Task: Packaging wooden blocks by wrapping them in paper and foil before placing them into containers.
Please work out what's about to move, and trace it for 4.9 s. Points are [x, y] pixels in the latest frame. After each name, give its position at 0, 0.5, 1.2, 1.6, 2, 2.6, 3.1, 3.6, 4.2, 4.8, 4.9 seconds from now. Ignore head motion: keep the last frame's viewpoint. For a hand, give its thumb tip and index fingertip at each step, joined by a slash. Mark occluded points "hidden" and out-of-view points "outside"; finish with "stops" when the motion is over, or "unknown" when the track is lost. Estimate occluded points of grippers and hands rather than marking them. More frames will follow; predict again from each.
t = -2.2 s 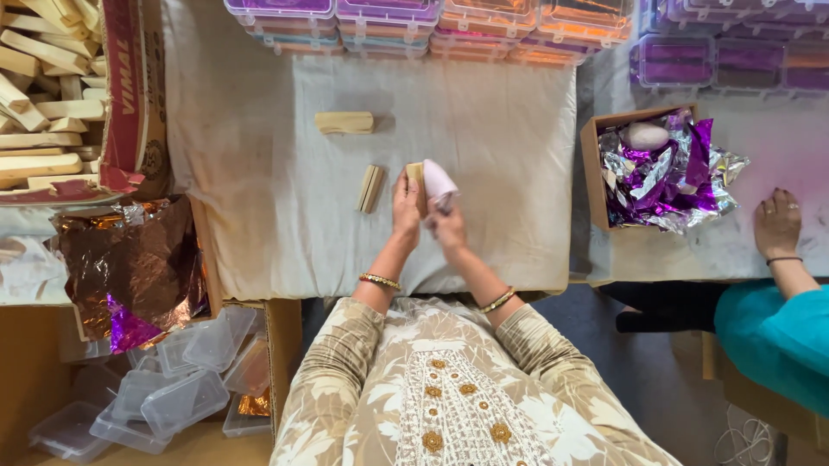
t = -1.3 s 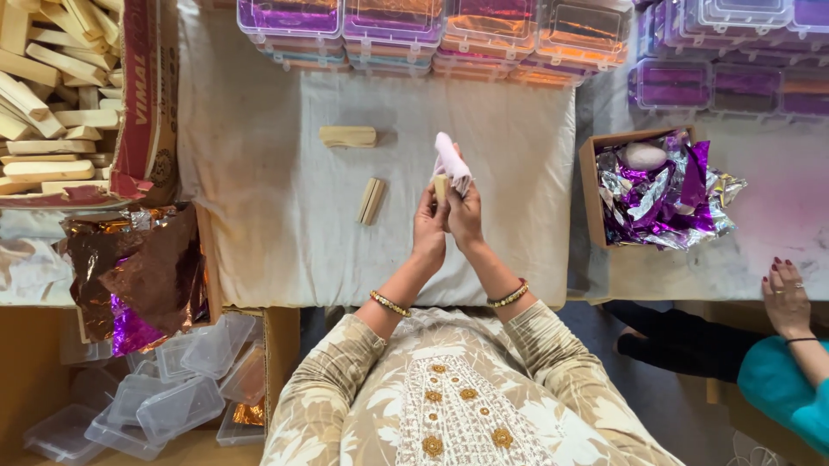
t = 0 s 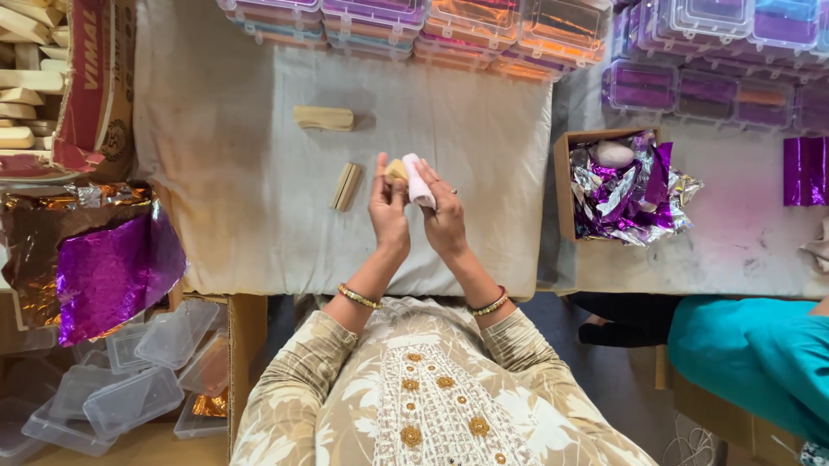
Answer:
pale pink cloth: [418, 181] [417, 185] [439, 188] [432, 173] [404, 205] [415, 186] [431, 180] [430, 163] [437, 165] [405, 200] [414, 183]
pale wooden block: [398, 173] [404, 163] [401, 176] [423, 185] [389, 178] [396, 191] [412, 185] [417, 160] [432, 184] stops
pale grooved wooden block: [346, 186] [346, 186] [346, 186] [346, 186] [346, 186] [346, 186] [346, 186] [356, 183] [363, 193] [384, 161] [395, 167]
left hand: [397, 178]/[380, 157] [392, 165]/[391, 155] [394, 163]/[372, 150] [419, 192]/[417, 173] [394, 179]/[384, 153] [382, 185]/[387, 172] [412, 190]/[409, 172] [370, 188]/[357, 171] [357, 204]/[359, 183] [379, 162]/[367, 143] [396, 172]/[385, 152]
right hand: [422, 196]/[417, 164] [414, 202]/[421, 166] [439, 197]/[439, 165] [426, 187]/[434, 150] [408, 221]/[399, 184] [409, 205]/[405, 202] [424, 191]/[415, 187] [433, 178]/[441, 156] [439, 181]/[435, 156] [403, 223]/[403, 186] [411, 201]/[414, 165]

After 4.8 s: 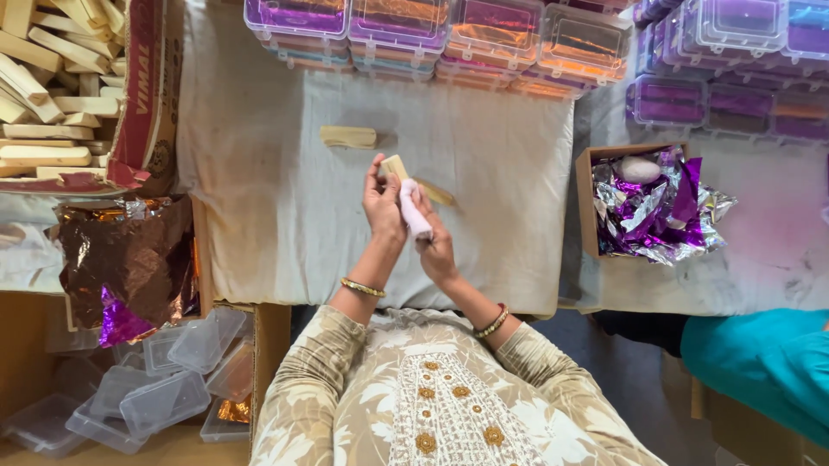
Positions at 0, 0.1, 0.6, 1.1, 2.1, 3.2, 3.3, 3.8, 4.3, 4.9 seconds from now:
pale pink cloth: [414, 210] [423, 193] [418, 213] [445, 183] [459, 193] [457, 204] [466, 196] [476, 187] [492, 181] [423, 188]
pale grooved wooden block: [395, 172] [405, 178] [391, 168] [428, 178] [437, 193] [407, 179] [409, 182] [419, 192] [389, 172] [408, 178]
left hand: [391, 174]/[380, 156] [408, 183]/[397, 164] [389, 170]/[368, 151] [436, 188]/[417, 160] [445, 201]/[446, 197] [392, 176]/[399, 169] [390, 177]/[399, 177] [410, 186]/[419, 192] [372, 170]/[377, 172] [416, 198]/[420, 191]
right hand: [413, 232]/[413, 196] [420, 211]/[423, 176] [416, 228]/[418, 194] [440, 205]/[436, 184] [452, 202]/[455, 172] [457, 221]/[460, 186] [474, 198]/[469, 187] [487, 187]/[479, 189] [499, 188]/[493, 186] [441, 215]/[415, 189]

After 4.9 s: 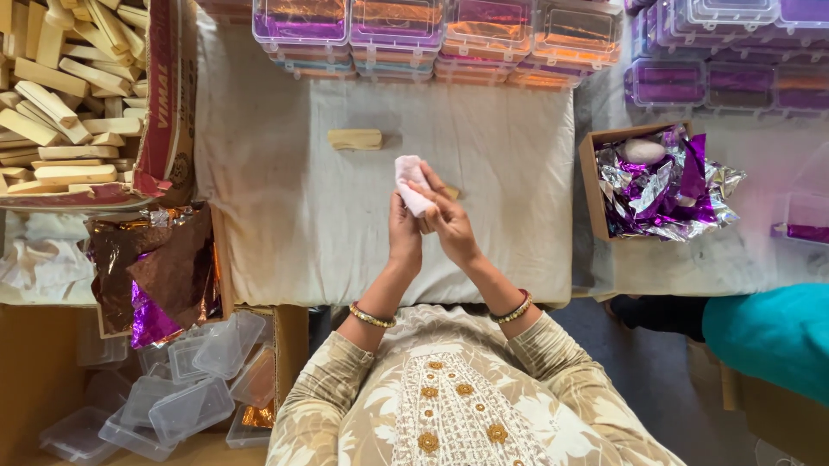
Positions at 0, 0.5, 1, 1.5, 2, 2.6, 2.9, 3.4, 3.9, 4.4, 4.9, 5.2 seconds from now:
pale pink cloth: [413, 185] [431, 195] [435, 182] [429, 190] [427, 196] [435, 201] [469, 174] [441, 161] [417, 201] [409, 202] [419, 181] [409, 199]
pale grooved wooden block: [400, 177] [416, 181] [426, 184] [410, 174] [408, 172] [384, 168] [388, 169] [433, 206] [396, 186] [387, 179] [392, 180] [395, 181]
left hand: [411, 196]/[415, 190] [421, 193]/[419, 181] [431, 197]/[423, 186] [402, 182]/[409, 170] [400, 178]/[407, 167] [369, 167]/[377, 157] [368, 166]/[379, 155] [423, 190]/[433, 182] [410, 178]/[397, 163] [383, 180]/[383, 158] [425, 201]/[431, 191] [391, 187]/[393, 166]
right hand: [432, 210]/[406, 187] [437, 190]/[441, 173] [437, 194]/[436, 177] [426, 206]/[422, 184] [426, 212]/[423, 188] [447, 210]/[443, 195] [476, 185]/[473, 172] [448, 186]/[449, 155] [416, 218]/[411, 195] [424, 221]/[412, 195] [433, 200]/[425, 169] [417, 222]/[409, 195]

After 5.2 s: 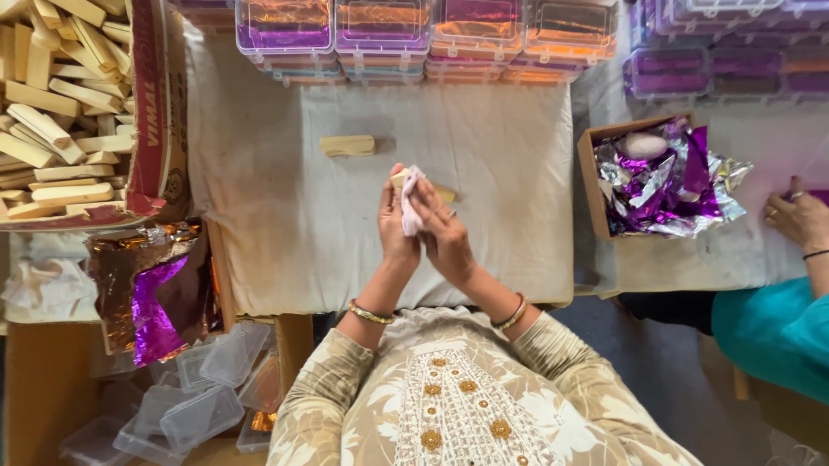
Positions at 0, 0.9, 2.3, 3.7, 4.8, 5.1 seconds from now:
pale pink cloth: [412, 201] [418, 182] [417, 184] [492, 165] [495, 173] [495, 173]
pale wooden block: [440, 193] [440, 193] [440, 193] [440, 193] [395, 210] [386, 219]
pale grooved wooden block: [399, 183] hidden [399, 188] [396, 232] [394, 227] [389, 230]
left hand: [395, 189]/[397, 168] [398, 195]/[404, 174] [413, 204]/[414, 188] [384, 206]/[378, 199] [376, 233]/[372, 224] [380, 235]/[371, 227]
right hand: [421, 224]/[411, 197] [419, 209]/[420, 171] [422, 199]/[419, 177] [473, 200]/[485, 159] [406, 217]/[403, 203] [403, 229]/[401, 214]

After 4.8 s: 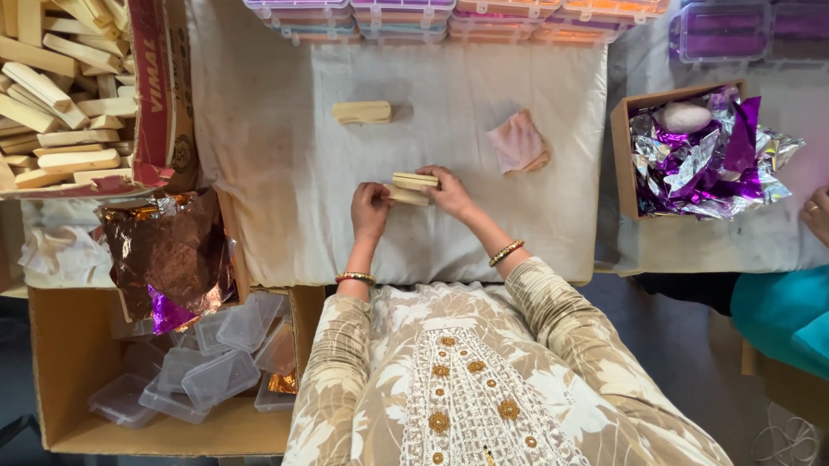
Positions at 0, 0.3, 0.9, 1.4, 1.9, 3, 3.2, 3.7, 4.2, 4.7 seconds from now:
pale wooden block: [416, 180] [409, 190] [405, 201] [414, 179] [416, 181] [436, 104] [436, 108] [438, 106] [441, 91] [441, 91]
pale grooved wooden block: [408, 195] [405, 198] [406, 208] [416, 186] [417, 189] [437, 111] [438, 117] [439, 115] [441, 99] [441, 99]
left hand: [389, 201]/[385, 192] [394, 204]/[385, 195] [395, 213]/[394, 194] [405, 193]/[402, 176] [405, 195]/[402, 177] [393, 217]/[364, 170] [393, 218]/[364, 171] [394, 218]/[364, 170] [383, 213]/[354, 166] [158, 263]/[108, 291]
right hand: [421, 185]/[418, 170] [418, 198]/[417, 182] [422, 211]/[410, 191] [439, 185]/[422, 168] [436, 189]/[422, 170] [450, 119]/[443, 90] [451, 119]/[441, 93] [452, 119]/[442, 89] [444, 203]/[435, 179] [446, 203]/[438, 182]

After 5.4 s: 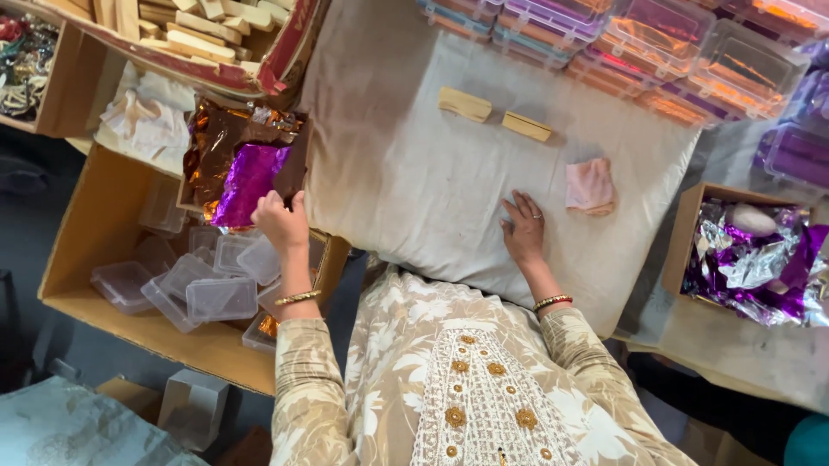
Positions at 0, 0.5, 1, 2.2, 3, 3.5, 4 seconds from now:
pale wooden block: [527, 123] [527, 123] [527, 123] [543, 125] [527, 195] [533, 207] [505, 206]
pale grooved wooden block: [525, 129] [525, 129] [525, 129] [539, 130] [522, 200] [529, 211] [501, 211]
copper and silver foil sheet: [293, 175] [443, 173] [511, 182] [505, 188] [491, 197] [487, 189] [501, 186]
left hand: [303, 192]/[289, 200] [458, 208]/[465, 181] [476, 235]/[488, 223] [485, 226]/[499, 215] [512, 230]/[510, 218] [471, 204]/[483, 177] [491, 223]/[502, 177]
right hand: [502, 222]/[504, 201] [503, 227]/[504, 204] [496, 227]/[497, 212] [567, 138]/[572, 103] [546, 216]/[555, 182] [549, 225]/[566, 192] [526, 225]/[536, 191]

